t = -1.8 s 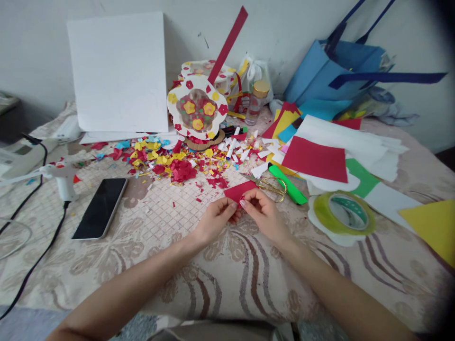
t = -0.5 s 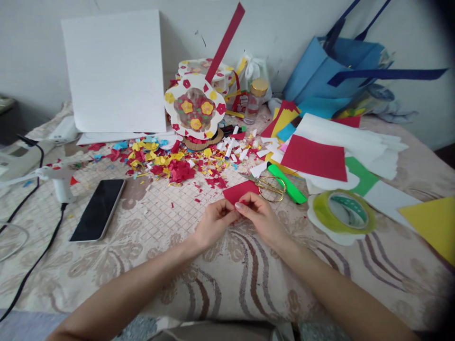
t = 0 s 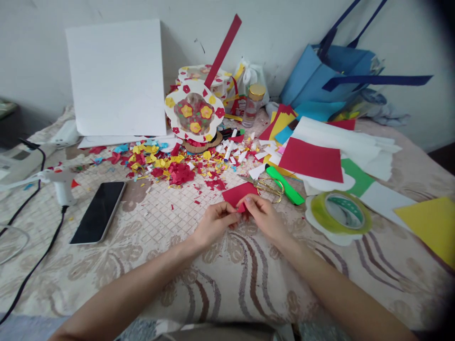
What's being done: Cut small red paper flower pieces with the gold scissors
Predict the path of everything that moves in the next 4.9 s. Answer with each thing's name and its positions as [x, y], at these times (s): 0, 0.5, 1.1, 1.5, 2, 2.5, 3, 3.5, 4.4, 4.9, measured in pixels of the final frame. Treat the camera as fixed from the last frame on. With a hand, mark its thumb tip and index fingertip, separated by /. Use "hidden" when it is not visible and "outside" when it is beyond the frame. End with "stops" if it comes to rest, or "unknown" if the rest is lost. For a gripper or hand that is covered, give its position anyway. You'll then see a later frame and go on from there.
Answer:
gold scissors: [262, 187] [262, 187] [262, 187] [262, 186] [257, 190] [254, 194] [243, 210] [240, 215] [255, 196] [255, 199]
small folded red paper flower piece: [241, 208] [240, 207] [240, 209] [236, 203] [232, 198] [238, 206] [224, 192] [223, 193] [233, 200] [236, 205]
left hand: [242, 216]/[238, 219] [239, 209]/[233, 216] [241, 208]/[235, 216] [239, 207]/[232, 213] [235, 202]/[229, 205] [242, 210]/[236, 213] [225, 191]/[222, 198] [226, 193]/[222, 199] [233, 199]/[228, 206] [237, 205]/[232, 210]
right hand: [242, 199]/[243, 210] [242, 201]/[244, 213] [239, 208]/[244, 216] [266, 190]/[263, 186] [252, 198]/[252, 196] [241, 206]/[246, 200] [239, 218]/[238, 217] [235, 222]/[241, 228] [240, 208]/[241, 207] [242, 205]/[243, 212]

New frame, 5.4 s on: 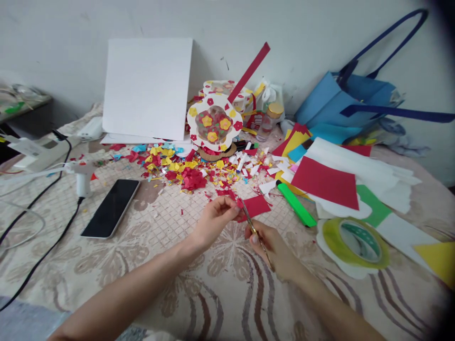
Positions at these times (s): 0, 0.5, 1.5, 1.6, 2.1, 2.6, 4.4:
small folded red paper flower piece: [239, 204] [240, 208] [240, 213] [240, 213] [238, 214] stops
left hand: [242, 207]/[236, 210] [245, 210]/[238, 215] [245, 214]/[238, 215] [245, 215]/[238, 216] [243, 218]/[238, 218] [240, 221]/[235, 221] [243, 221]/[236, 222]
right hand: [247, 234]/[249, 242] [247, 233]/[256, 244] [247, 235]/[259, 248] [247, 235]/[260, 247] [247, 237]/[261, 249] [255, 239]/[259, 252] [255, 239]/[263, 252]

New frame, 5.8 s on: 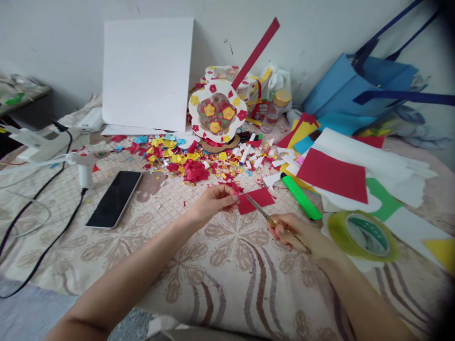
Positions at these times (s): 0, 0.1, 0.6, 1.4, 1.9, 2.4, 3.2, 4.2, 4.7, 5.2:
gold scissors: [271, 221] [269, 223] [266, 227] [264, 227] [256, 226] [261, 220] stops
small folded red paper flower piece: [237, 194] [238, 195] [238, 201] [239, 205] [231, 191] [237, 195] stops
left hand: [240, 198]/[234, 198] [241, 197]/[234, 198] [242, 198]/[236, 199] [242, 202]/[235, 203] [233, 190]/[229, 194] [240, 199]/[232, 196] [236, 192]/[233, 194] stops
right hand: [270, 228]/[277, 239] [268, 230]/[279, 240] [260, 234]/[279, 242] [256, 234]/[279, 241] [251, 229]/[260, 235] [256, 228]/[267, 236] stops

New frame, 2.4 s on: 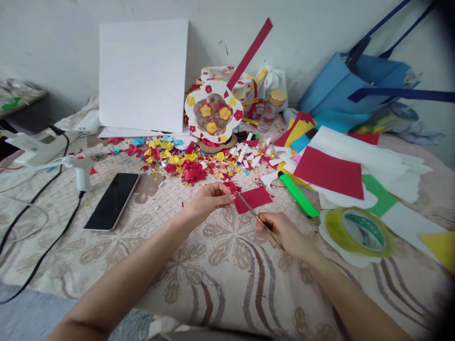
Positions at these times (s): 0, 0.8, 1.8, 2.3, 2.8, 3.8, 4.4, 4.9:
left hand: [237, 198]/[229, 196] [233, 191]/[231, 194] [234, 193]/[230, 194] [234, 192]/[230, 194] [234, 193]/[230, 195] [231, 190]/[228, 191] [235, 195]/[231, 196] [234, 195]/[232, 197]

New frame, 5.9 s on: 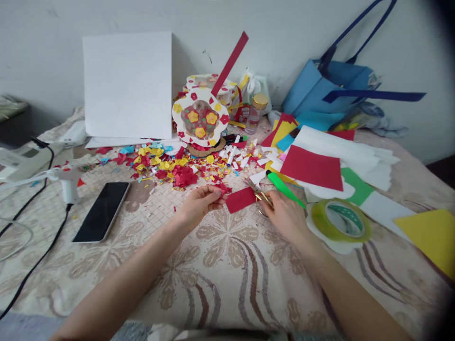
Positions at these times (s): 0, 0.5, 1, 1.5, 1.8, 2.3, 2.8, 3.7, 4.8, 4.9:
small folded red paper flower piece: [223, 193] [243, 213] [240, 214] [241, 213] [242, 213] [241, 211] [238, 209] [241, 210] [226, 194] [210, 181]
left hand: [224, 193]/[221, 195] [245, 218]/[237, 212] [240, 212]/[235, 210] [241, 214]/[235, 209] [243, 216]/[236, 211] [240, 213]/[237, 209] [238, 209]/[233, 202] [241, 210]/[236, 205] [227, 199]/[224, 191] [212, 187]/[208, 179]
right hand: [263, 202]/[267, 200] [244, 213]/[247, 214] [244, 215]/[248, 216] [243, 213]/[250, 214] [244, 211]/[250, 213] [245, 211]/[248, 219] [241, 215]/[241, 216] [244, 215]/[249, 222] [259, 198]/[251, 210] [258, 198]/[252, 211]

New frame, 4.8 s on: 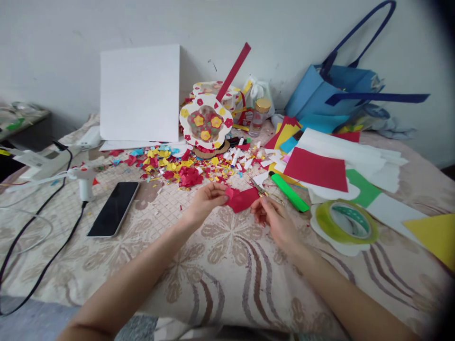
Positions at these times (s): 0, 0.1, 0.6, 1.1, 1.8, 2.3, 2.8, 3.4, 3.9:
small folded red paper flower piece: [230, 193] [214, 181] hidden hidden hidden hidden hidden hidden hidden
small red paper rectangle: [244, 200] [244, 200] [244, 200] [244, 200] [250, 189] [251, 192] [251, 192] [251, 200] [257, 204]
left hand: [230, 198]/[228, 191] [216, 186]/[213, 179] [187, 172]/[185, 164] [228, 209]/[240, 206] [233, 206]/[239, 197] [227, 205]/[241, 199] [240, 204]/[235, 204] [242, 207]/[234, 196] [245, 208]/[240, 211]
right hand: [262, 197]/[254, 209] [261, 197]/[254, 210] [263, 195]/[259, 207] [252, 207]/[247, 207] [255, 203]/[247, 197] [261, 200]/[251, 194] [257, 206]/[246, 204] [255, 204]/[249, 197] [250, 209]/[249, 207]

